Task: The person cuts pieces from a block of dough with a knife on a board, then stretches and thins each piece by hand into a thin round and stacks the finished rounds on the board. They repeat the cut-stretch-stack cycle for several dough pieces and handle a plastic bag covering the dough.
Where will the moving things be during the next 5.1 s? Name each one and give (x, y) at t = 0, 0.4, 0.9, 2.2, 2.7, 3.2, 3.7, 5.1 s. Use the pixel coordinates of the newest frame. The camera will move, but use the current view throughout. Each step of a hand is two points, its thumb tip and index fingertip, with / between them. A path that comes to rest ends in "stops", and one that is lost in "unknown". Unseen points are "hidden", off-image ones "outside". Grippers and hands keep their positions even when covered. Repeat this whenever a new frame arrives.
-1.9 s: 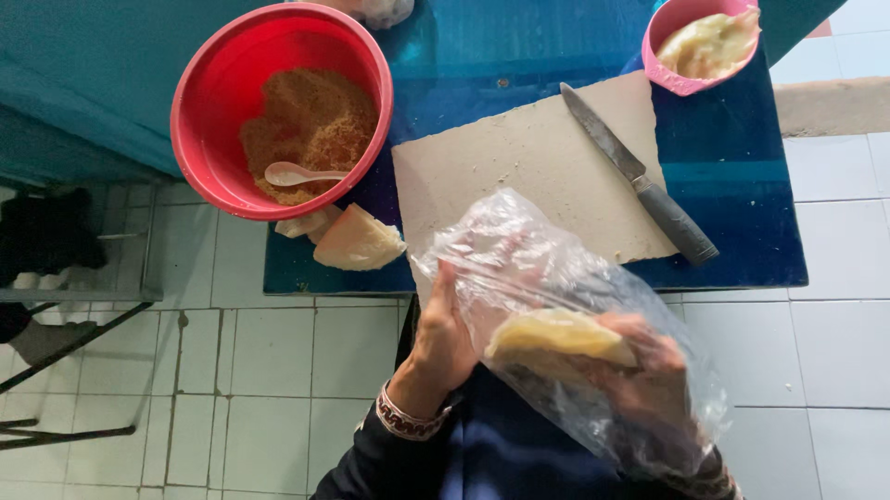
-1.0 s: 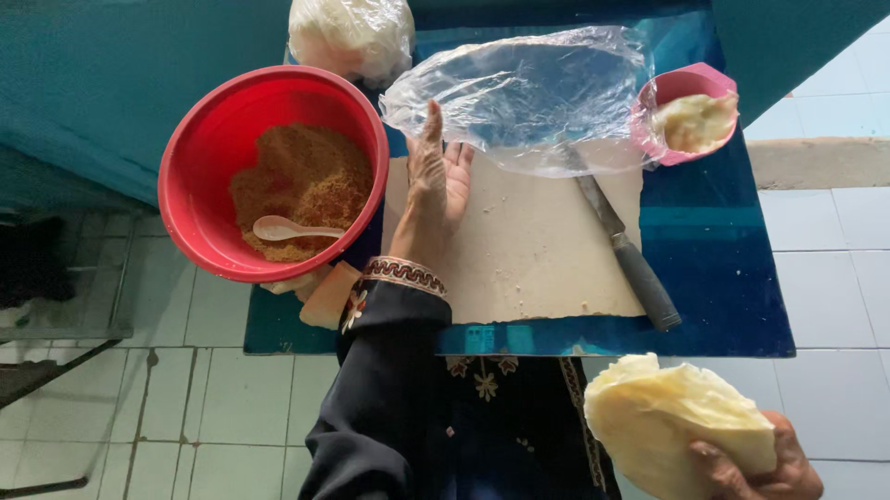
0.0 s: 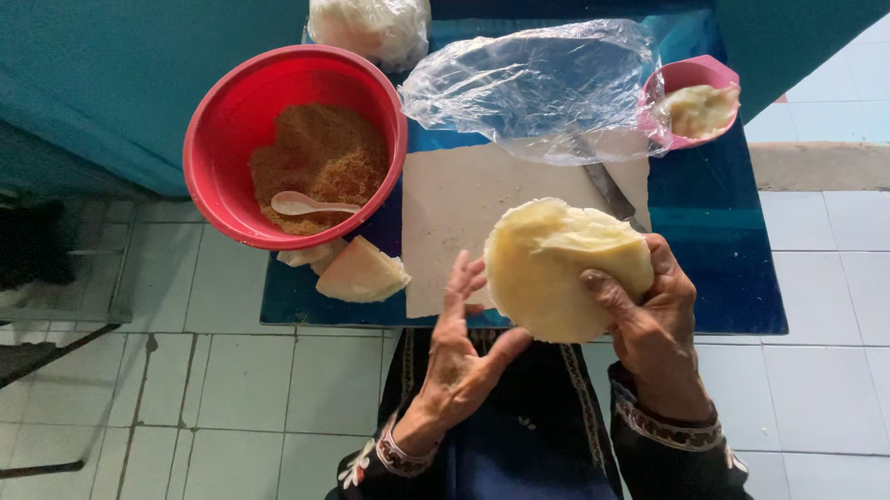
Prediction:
stack of dough rounds: (563, 268) (493, 306) (497, 322) (495, 319) (511, 361) (499, 355) (512, 366) (533, 374)
left hand: (526, 343)/(474, 257) (461, 293)/(505, 276) (468, 325)/(516, 304) (494, 350)/(530, 350) (470, 331)/(526, 322) (473, 362)/(534, 349) (459, 339)/(525, 334) (540, 456)/(536, 334)
right hand: (588, 274)/(608, 246) (514, 364)/(526, 323) (510, 343)/(521, 322) (490, 409)/(485, 387) (535, 357)/(531, 344) (533, 375)/(536, 358) (560, 381)/(567, 369) (569, 387)/(573, 378)

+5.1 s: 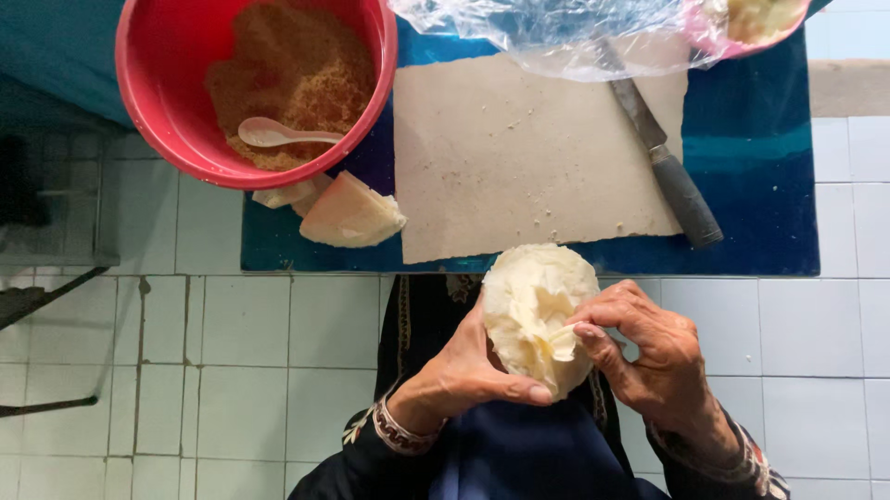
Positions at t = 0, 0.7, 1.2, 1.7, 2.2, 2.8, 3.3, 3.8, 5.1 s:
clear plastic bag: (556, 25) (556, 25) (556, 25) (556, 25) outside outside stops
knife with gray handle: (659, 151) (659, 151) (659, 151) (659, 151) (659, 151) (659, 151) (659, 151) (673, 146) (730, 152)
stack of dough rounds: (538, 317) (518, 224) (512, 220) (456, 214) (460, 210) (430, 218) (429, 210) stops
wrinkled thin dough round: hidden hidden hidden (670, 180) (551, 207) (551, 207) (555, 189) (578, 195) (618, 217)
left hand: (545, 401)/(542, 274) (496, 220)/(428, 150) (481, 204)/(474, 171) (421, 184)/(408, 151) (455, 223)/(431, 159) (532, 222)/(511, 181) (521, 222)/(499, 193) (529, 179)/(537, 155) (562, 196)/(596, 183)
right hand: (576, 330)/(581, 321) (554, 186)/(540, 190) (560, 191)/(551, 186) (716, 142)/(696, 139) (604, 100)/(615, 44) (600, 123)/(607, 105) (599, 188)/(602, 180) (651, 187)/(677, 147) (609, 222)/(595, 207)

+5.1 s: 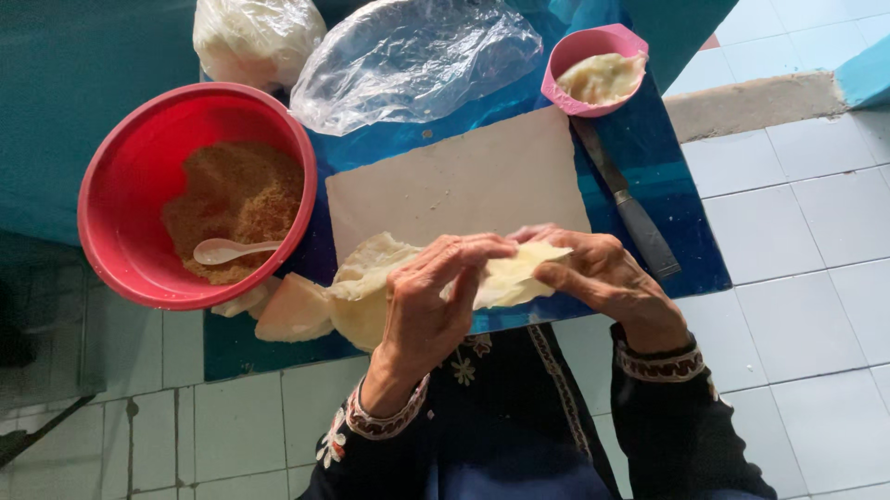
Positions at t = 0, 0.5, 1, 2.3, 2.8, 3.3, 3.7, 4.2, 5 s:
stack of dough rounds: (371, 289) (371, 289) (371, 289) (371, 289) (380, 287) (372, 289) (392, 282) (386, 276) (464, 232)
wrinkled thin dough round: (517, 274) (504, 238) (510, 232) (504, 248) (515, 234) stops
left hand: (484, 258)/(505, 244) (455, 241)/(469, 189) (501, 284)/(501, 258) (497, 293)/(491, 241) (403, 377)/(378, 351) (414, 351)/(408, 325) (417, 339)/(408, 311) (416, 345)/(413, 309) (477, 349)/(484, 327)
right hand: (536, 271)/(525, 259) (523, 208)/(536, 199) (539, 199)/(554, 183) (522, 237)/(504, 191) (420, 352)/(399, 325) (410, 299)/(380, 276) (395, 239)/(398, 225) (418, 338)/(407, 298) (496, 195)/(483, 194)

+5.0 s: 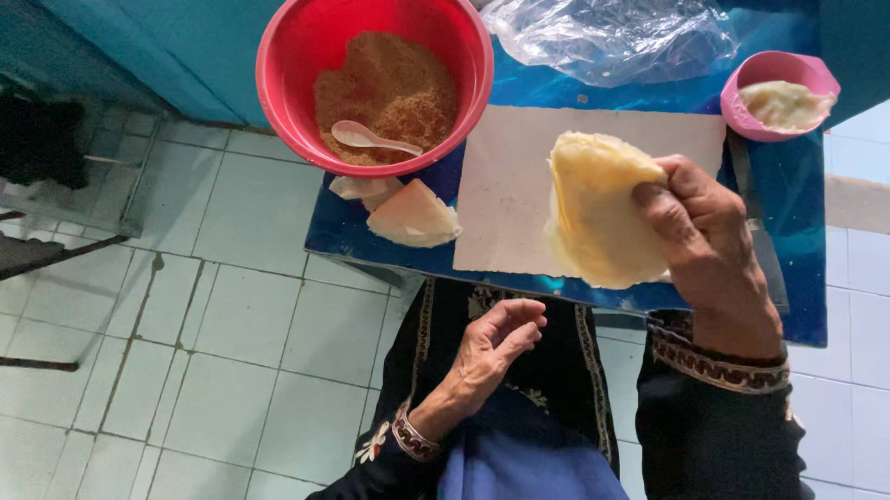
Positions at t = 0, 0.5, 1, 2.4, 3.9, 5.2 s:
stack of dough rounds: (609, 211) (548, 323) (536, 333) (523, 365) (514, 373) (569, 212)
left hand: (529, 331)/(540, 314) (460, 299)/(535, 296) (512, 363)/(531, 322) (520, 368)/(526, 356) (491, 369)/(490, 334) (597, 359)/(595, 345)
right hand: (641, 189)/(619, 184) (590, 291)/(584, 277) (533, 392)/(551, 363) (527, 386)/(539, 358) (583, 364)/(550, 345) (650, 356)/(646, 346)

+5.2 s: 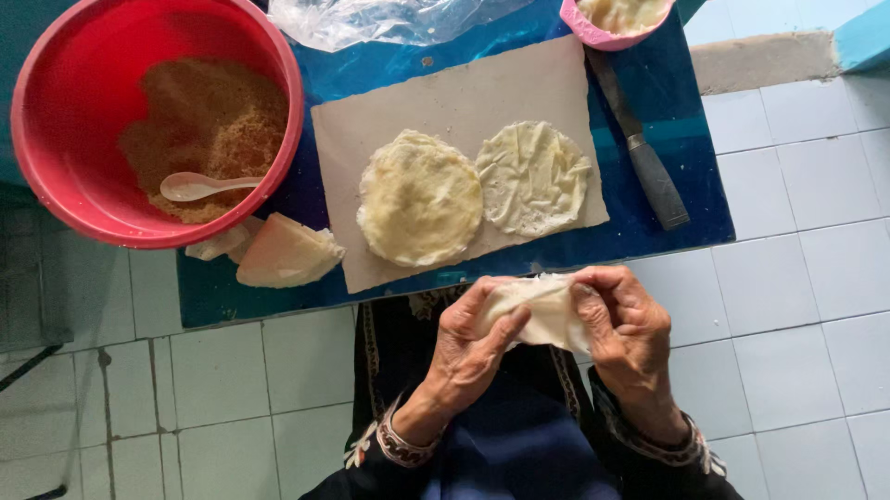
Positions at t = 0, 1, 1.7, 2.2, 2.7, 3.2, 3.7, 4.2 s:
stack of dough rounds: (420, 199) (420, 199) (420, 199) (420, 199) (420, 199) (420, 199) (393, 197) (380, 235)
thin dough round: (540, 311) (476, 340) (534, 365) (559, 103) (533, 180) stops
left hand: (530, 314)/(528, 300) (462, 315)/(463, 312) (524, 357)/(531, 318) (527, 113)/(523, 103) (478, 221)/(486, 208) (373, 240)/(332, 200) (442, 324)/(416, 280) (413, 270)/(419, 228)
right hand: (581, 292)/(576, 282) (532, 329)/(514, 329) (545, 352)/(540, 336) (610, 114)/(620, 106) (554, 227)/(546, 217) (509, 242)/(505, 224) (433, 249)/(430, 236) (450, 262)/(452, 249)

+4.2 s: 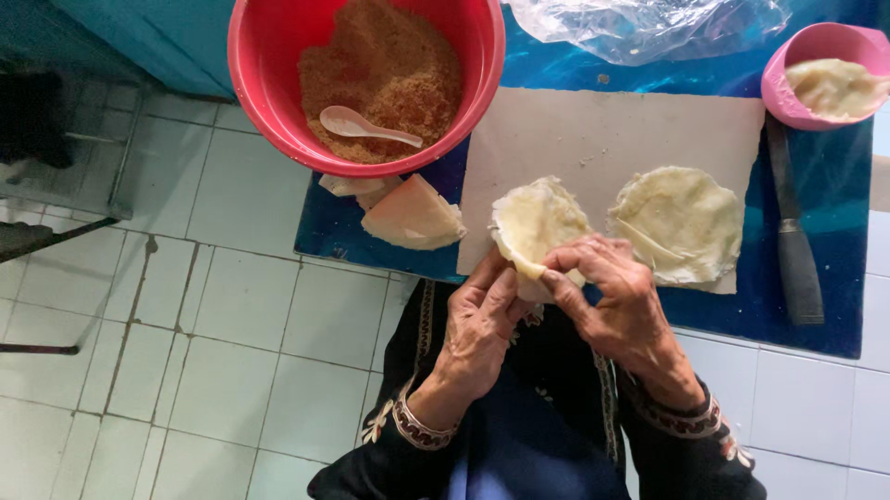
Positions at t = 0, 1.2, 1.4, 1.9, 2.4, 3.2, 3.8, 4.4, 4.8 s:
stack of dough rounds: (540, 233) (545, 245) (544, 248) (539, 264) (540, 298) (517, 329) (418, 345) (475, 373) (478, 374)
thin dough round: hidden hidden hidden hidden hidden hidden (558, 366) (675, 368) (683, 209)
left hand: (512, 272)/(524, 233) (528, 304)/(520, 285) (537, 309)/(502, 275) (514, 281)/(490, 251) (495, 318)/(494, 288) (496, 318)/(497, 295) (371, 314)/(394, 300) (452, 339)/(460, 320) (457, 345)/(461, 326)
right hand: (548, 277)/(555, 266) (546, 276)/(543, 269) (551, 282)/(543, 277) (577, 270)/(563, 261) (568, 299)/(556, 290) (535, 335)/(517, 317) (613, 356)/(593, 335) (699, 347)/(688, 337) (686, 240)/(682, 228)

